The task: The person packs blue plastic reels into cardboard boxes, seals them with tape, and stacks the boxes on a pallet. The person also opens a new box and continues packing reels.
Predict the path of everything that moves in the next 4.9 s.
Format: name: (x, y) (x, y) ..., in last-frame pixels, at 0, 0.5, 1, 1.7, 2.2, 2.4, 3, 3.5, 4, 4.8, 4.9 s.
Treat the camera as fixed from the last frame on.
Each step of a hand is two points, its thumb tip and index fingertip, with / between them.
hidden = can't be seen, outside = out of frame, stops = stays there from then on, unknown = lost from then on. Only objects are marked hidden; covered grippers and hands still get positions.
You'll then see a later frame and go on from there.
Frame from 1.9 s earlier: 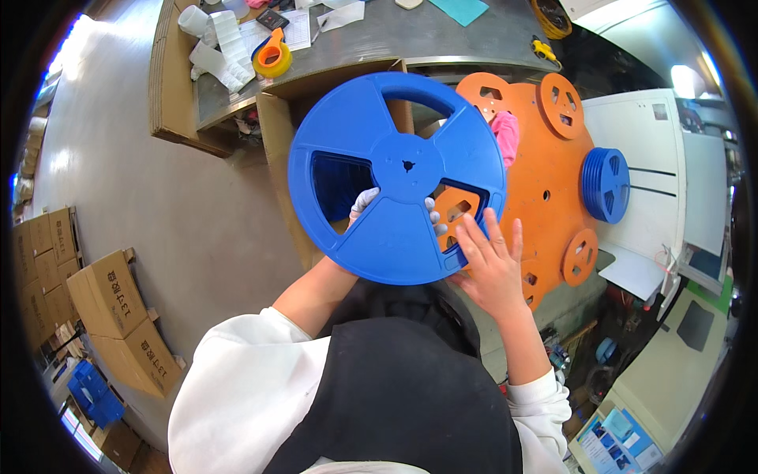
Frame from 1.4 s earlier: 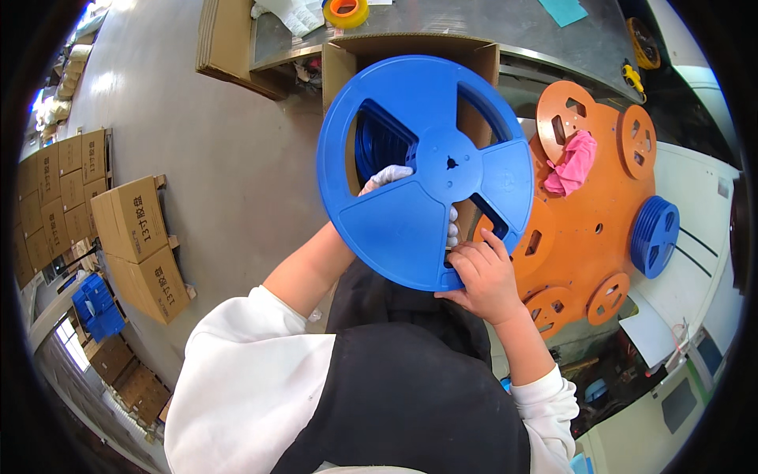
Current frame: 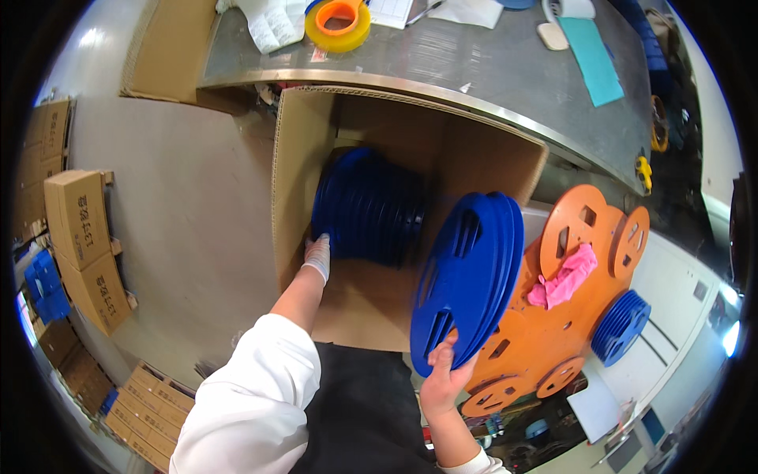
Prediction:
stack of blue plastic reels: (468, 282) (441, 226) (372, 200) (356, 225) hidden hidden hidden hidden hidden hidden hidden
left hand: (326, 230)/(306, 234) (366, 248)/(362, 231) (387, 263)/(379, 246) (285, 373)/(279, 361) (254, 378)/(258, 373) (218, 381)/(220, 376) (190, 366)/(191, 362) (164, 380)/(170, 377) (142, 380)/(144, 377) (101, 348)/(101, 346) (96, 336)/(97, 334)
right hand: (442, 347)/(451, 337) (476, 324)/(462, 317) (380, 256)/(384, 248) (403, 366)/(406, 349) (286, 260)/(297, 253) (179, 281)/(185, 272) (117, 260)/(122, 255) (110, 322)/(113, 318) (102, 330)/(103, 326) (105, 331)/(109, 328) (98, 319)/(101, 315)

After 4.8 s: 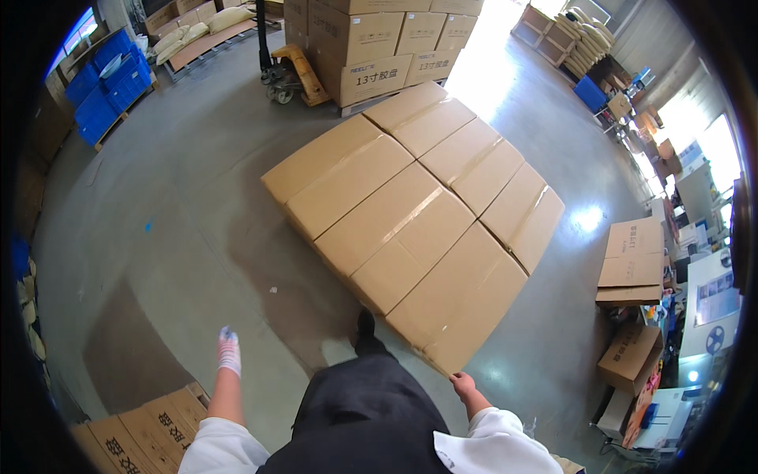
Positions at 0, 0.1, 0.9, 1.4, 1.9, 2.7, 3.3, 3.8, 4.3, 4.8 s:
sealed cardboard box: (397, 237) (397, 237) (394, 237) (392, 239) (373, 265) (268, 374) (241, 364) stops
sealed cardboard box: (458, 296) (458, 296) (458, 296) (458, 296) (458, 296) (458, 296) (458, 296) (457, 287) (405, 258) (383, 229)
left hand: (233, 333)/(230, 326) (262, 313)/(258, 307) (322, 273)/(318, 284) (310, 286)/(310, 294) (294, 310)/(300, 318) (243, 442)/(254, 439) (301, 374)/(300, 371) (376, 311)/(376, 311) (336, 266)/(334, 270) (293, 268)/(296, 272)
right hand: (448, 376)/(451, 376) (443, 347)/(447, 347) (443, 200)/(453, 198) (448, 193)/(453, 199) (412, 200)/(420, 200) (265, 349)/(263, 327) (442, 357)/(459, 344) (470, 354)/(458, 357) (403, 348)/(393, 351) (380, 328)/(386, 331)

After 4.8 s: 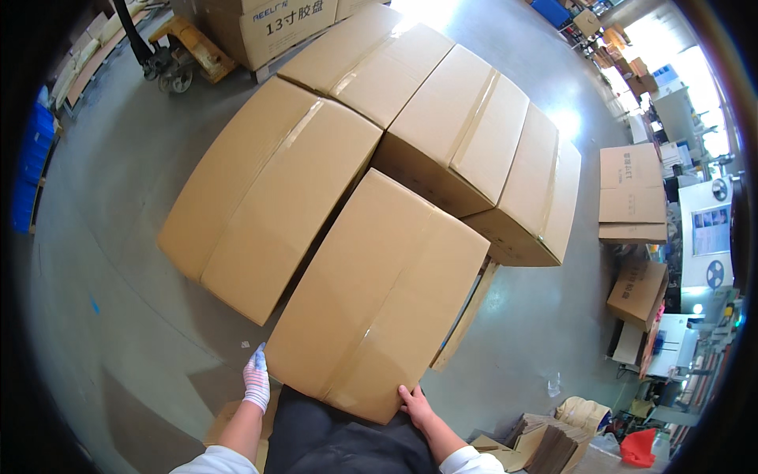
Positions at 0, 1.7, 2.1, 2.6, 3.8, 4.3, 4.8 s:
sealed cardboard box: (377, 296) (385, 272) stops
left hand: (259, 349)/(264, 345) (439, 378)/(424, 376) (436, 390)/(427, 385) (420, 355)/(411, 347) (265, 418)/(265, 414) (287, 408)/(284, 392) (355, 458)/(360, 447)
right hand: (399, 386)/(405, 378) outside (201, 431)/(194, 422) outside outside outside outside

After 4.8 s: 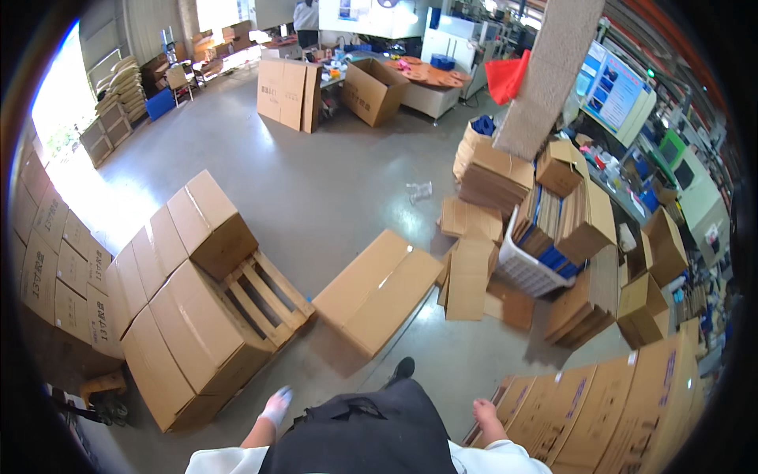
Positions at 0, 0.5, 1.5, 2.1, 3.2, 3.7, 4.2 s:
left hand: (291, 397)/(291, 391) (339, 361)/(339, 355) (308, 339)/(307, 338) (275, 236)/(274, 236) (364, 167)/(362, 172) (353, 146)/(351, 152) (410, 98)/(409, 100)
right hand: (471, 407)/(471, 407) (496, 379)/(494, 381) (431, 275)/(430, 278) (401, 194)/(406, 196) (436, 207)/(438, 215) (430, 143)/(431, 148) (447, 126)/(449, 130)

